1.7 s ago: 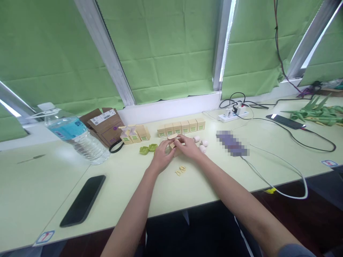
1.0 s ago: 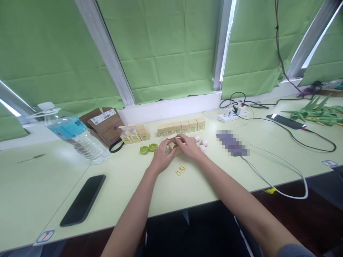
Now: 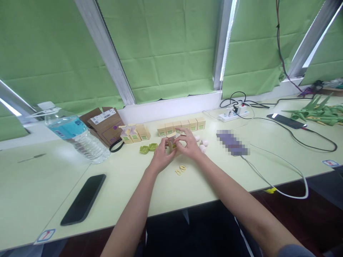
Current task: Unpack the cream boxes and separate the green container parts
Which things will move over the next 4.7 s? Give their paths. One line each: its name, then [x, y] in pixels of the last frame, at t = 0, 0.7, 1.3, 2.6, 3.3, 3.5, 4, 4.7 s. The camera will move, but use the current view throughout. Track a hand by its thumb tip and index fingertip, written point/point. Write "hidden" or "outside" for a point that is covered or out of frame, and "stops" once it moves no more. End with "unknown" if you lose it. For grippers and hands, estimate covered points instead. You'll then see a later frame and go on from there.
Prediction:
small tan cream box: [171, 143] [172, 144] [173, 142] [170, 143] [160, 138] [162, 137] [164, 139] [173, 142]
green plastic container: [174, 146] hidden hidden [179, 137] [180, 139] [180, 139] [179, 147] hidden
left hand: [177, 149]/[172, 141] [176, 149]/[174, 140] [173, 148]/[176, 138] [173, 147]/[172, 135] [163, 140]/[155, 131] [165, 142]/[156, 132] [168, 143]/[162, 133] [170, 146]/[174, 136]
right hand: [178, 143]/[174, 144] [178, 145]/[174, 146] [177, 143]/[176, 145] [185, 132]/[182, 134] [184, 133]/[181, 135] [183, 134]/[181, 136] [178, 139]/[173, 139] [173, 150]/[174, 153]

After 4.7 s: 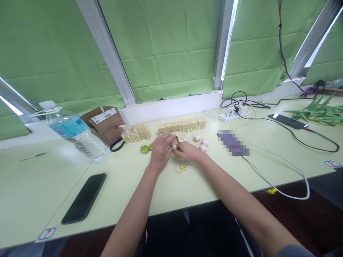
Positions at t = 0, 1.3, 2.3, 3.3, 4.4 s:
small tan cream box: [174, 141] [157, 138] [154, 136] hidden [151, 129]
clear plastic lid: hidden [172, 138] [172, 146] stops
left hand: [170, 146]/[175, 135] [160, 142]/[156, 130] [156, 139]/[147, 128] unknown
right hand: [173, 150]/[175, 152] [178, 140]/[178, 139] [177, 147]/[179, 148] stops

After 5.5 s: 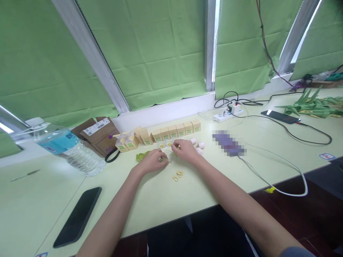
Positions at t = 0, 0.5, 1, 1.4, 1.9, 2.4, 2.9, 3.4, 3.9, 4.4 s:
green plastic container: [178, 146] [177, 146] [177, 147] [177, 148] [176, 149] [175, 149] [174, 149] [165, 145] [168, 145] [165, 149]
clear plastic lid: [167, 157] [152, 147] [155, 145] [156, 145] [155, 146] [154, 148] [154, 148] hidden hidden hidden
left hand: [168, 161]/[167, 161] [153, 147]/[151, 150] [154, 146]/[153, 149] [154, 147]/[154, 145] [168, 143]/[170, 144] [170, 158]/[176, 147] [173, 156]/[175, 147] [167, 149]/[164, 144] [165, 148]/[165, 143] [168, 149]/[168, 144]
right hand: [173, 146]/[175, 151] [173, 146]/[175, 151] [171, 149]/[176, 155] [170, 153]/[176, 158] [169, 151]/[172, 150] [170, 151]/[171, 148] [168, 152]/[167, 145] [167, 148]/[167, 141] [167, 150]/[168, 141] [167, 153]/[165, 145]

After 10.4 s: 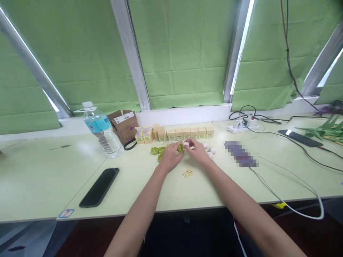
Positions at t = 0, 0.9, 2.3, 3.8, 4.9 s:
pale pink cream pod: [186, 145] [196, 143] hidden hidden hidden
left hand: [183, 152]/[183, 142] [182, 152]/[182, 142] [182, 153]/[182, 143] [180, 149]/[181, 146] [180, 149]/[181, 148]
right hand: [185, 146]/[185, 144] [196, 146]/[196, 142] [186, 147]/[184, 145] [184, 146]/[183, 147] [182, 148]/[182, 147]

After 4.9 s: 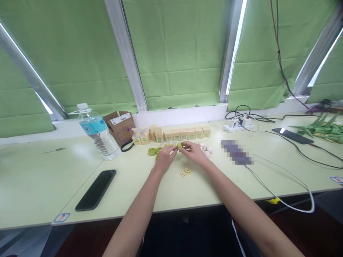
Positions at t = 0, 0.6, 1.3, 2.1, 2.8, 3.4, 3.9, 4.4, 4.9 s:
green plastic container: [180, 146] [180, 148] [179, 151] [179, 150] [175, 148] [169, 144] [170, 145] [154, 143] [146, 155]
small yellow plastic piece: hidden hidden hidden [182, 148] [182, 147] [179, 168] [181, 173] stops
left hand: [177, 149]/[179, 149] [180, 154]/[182, 143] [179, 155]/[184, 145] [179, 155]/[184, 145] [175, 153]/[179, 143] [170, 149]/[171, 139] [171, 150]/[172, 140] [159, 144]/[152, 140] [152, 157]/[145, 155]
right hand: [179, 149]/[180, 148] [179, 150]/[179, 149] [182, 151]/[179, 150] [183, 151]/[182, 151] [185, 148]/[185, 149] [181, 167]/[180, 168] [187, 168]/[181, 172] [184, 166]/[181, 171] [183, 166]/[181, 170]

